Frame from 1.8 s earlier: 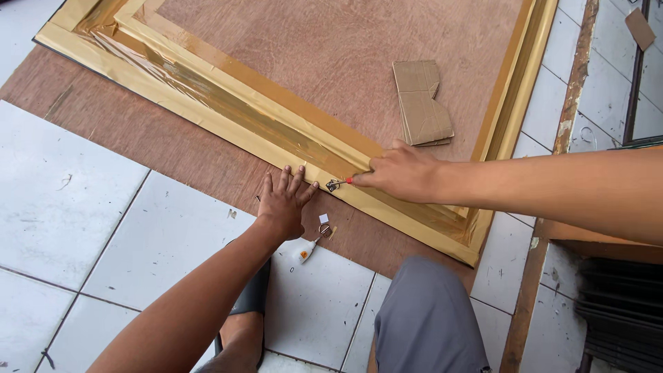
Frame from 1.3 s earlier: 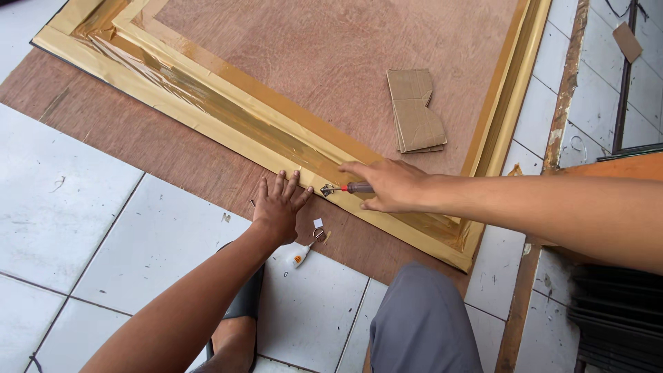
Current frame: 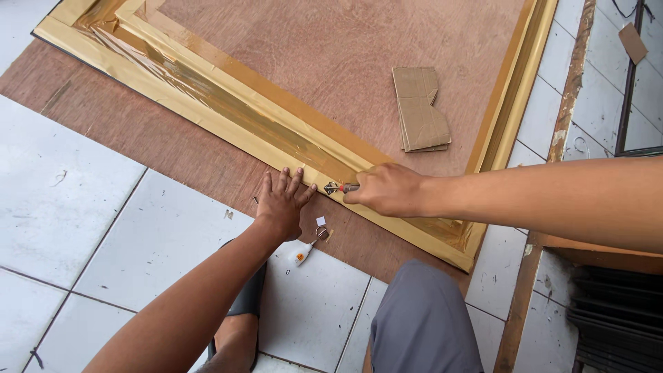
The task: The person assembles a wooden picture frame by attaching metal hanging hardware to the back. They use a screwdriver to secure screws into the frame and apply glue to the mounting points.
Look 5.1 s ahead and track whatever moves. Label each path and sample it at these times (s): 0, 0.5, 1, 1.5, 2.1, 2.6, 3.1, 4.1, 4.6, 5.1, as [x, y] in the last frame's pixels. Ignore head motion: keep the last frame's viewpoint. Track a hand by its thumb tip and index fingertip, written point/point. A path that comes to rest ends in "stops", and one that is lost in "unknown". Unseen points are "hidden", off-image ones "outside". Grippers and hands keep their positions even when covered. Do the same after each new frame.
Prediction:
right hand: [363, 190]/[352, 200] [369, 187]/[350, 189] [367, 186]/[359, 194] [364, 192]/[352, 162] [360, 200]/[359, 164] [360, 178]/[363, 173] [356, 179]/[354, 173] [347, 188]/[341, 191] [364, 187]/[346, 195] [368, 186]/[349, 190]

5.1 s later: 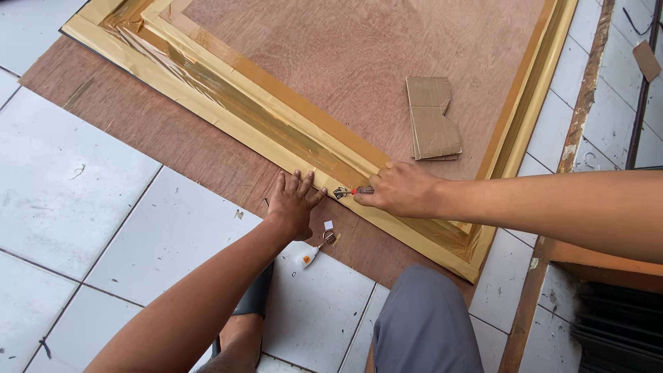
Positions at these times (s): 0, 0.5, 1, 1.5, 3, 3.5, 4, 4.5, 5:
screwdriver with red and dark handle: [362, 191] [363, 183] [362, 185] [355, 181] [368, 290] stops
large wooden picture frame with taped back: [344, 86] [344, 86] [344, 86] [344, 86] [344, 86] [355, 84] [357, 84] stops
left hand: [310, 236]/[325, 192] [310, 236]/[324, 192] [311, 234]/[324, 191] [310, 237]/[329, 196] [316, 184]/[309, 188] [306, 173]/[308, 188] [304, 167]/[298, 186] [295, 168]/[294, 186] [331, 169]/[331, 180]
right hand: [381, 193]/[361, 196] [358, 198]/[355, 164] [365, 187]/[364, 179] [354, 188]/[346, 186] [359, 223]/[355, 234] [373, 202]/[353, 217] [372, 202]/[352, 216] [370, 206]/[359, 214] [373, 208]/[360, 220]

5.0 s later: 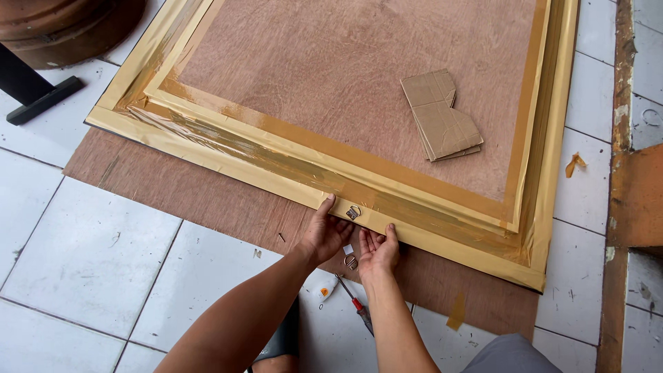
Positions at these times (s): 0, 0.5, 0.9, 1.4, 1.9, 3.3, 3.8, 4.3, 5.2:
small white glue bottle: [326, 289] [326, 289] [326, 289] [330, 286] [311, 253] [331, 231] [335, 235] [331, 220] [330, 220]
left hand: [334, 193]/[341, 203] [285, 214]/[289, 212] [293, 236]/[292, 228] [333, 294]/[328, 278] [313, 261]/[309, 248] [341, 231]/[332, 229] [346, 240]/[334, 235] [332, 226]/[333, 217] [332, 226]/[329, 218]
right hand: [392, 223]/[380, 239] [391, 221]/[381, 238] [406, 218]/[393, 230] [361, 232]/[362, 233] [345, 256]/[344, 251] [354, 233]/[351, 233] [365, 232]/[361, 240] [388, 252]/[382, 266] [377, 255]/[373, 268]

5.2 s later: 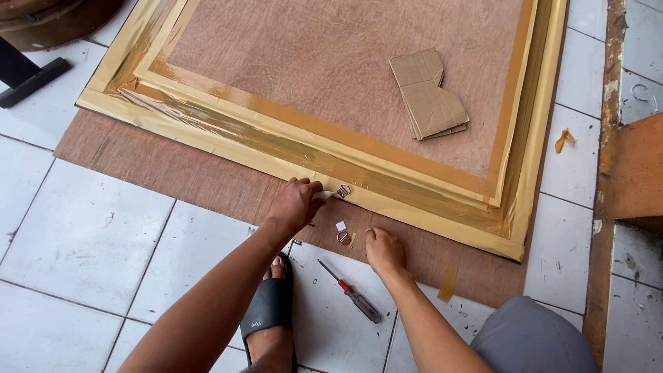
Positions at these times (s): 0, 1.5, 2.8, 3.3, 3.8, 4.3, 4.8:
small white glue bottle: [320, 196] [324, 189] [283, 207] [270, 209] stops
small white square piece: [341, 226] [341, 226] [341, 226] [336, 226] [337, 226] [340, 227] [343, 189]
left hand: [322, 202]/[320, 194] [325, 194]/[327, 187] [290, 210]/[285, 203] [276, 212]/[270, 204] stops
right hand: [368, 230]/[364, 244] [366, 231]/[365, 243] [351, 214]/[356, 234] [335, 231]/[337, 220] [338, 232]/[339, 221] [341, 232]/[341, 221] [346, 185]/[344, 180]

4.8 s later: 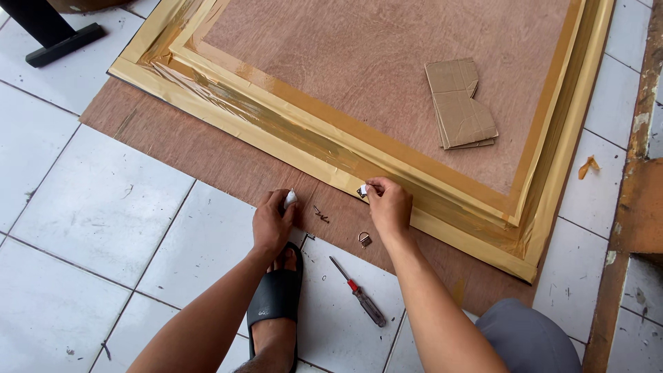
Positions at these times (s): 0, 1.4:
right hand: [368, 186]/[367, 181] [363, 197]/[358, 194]

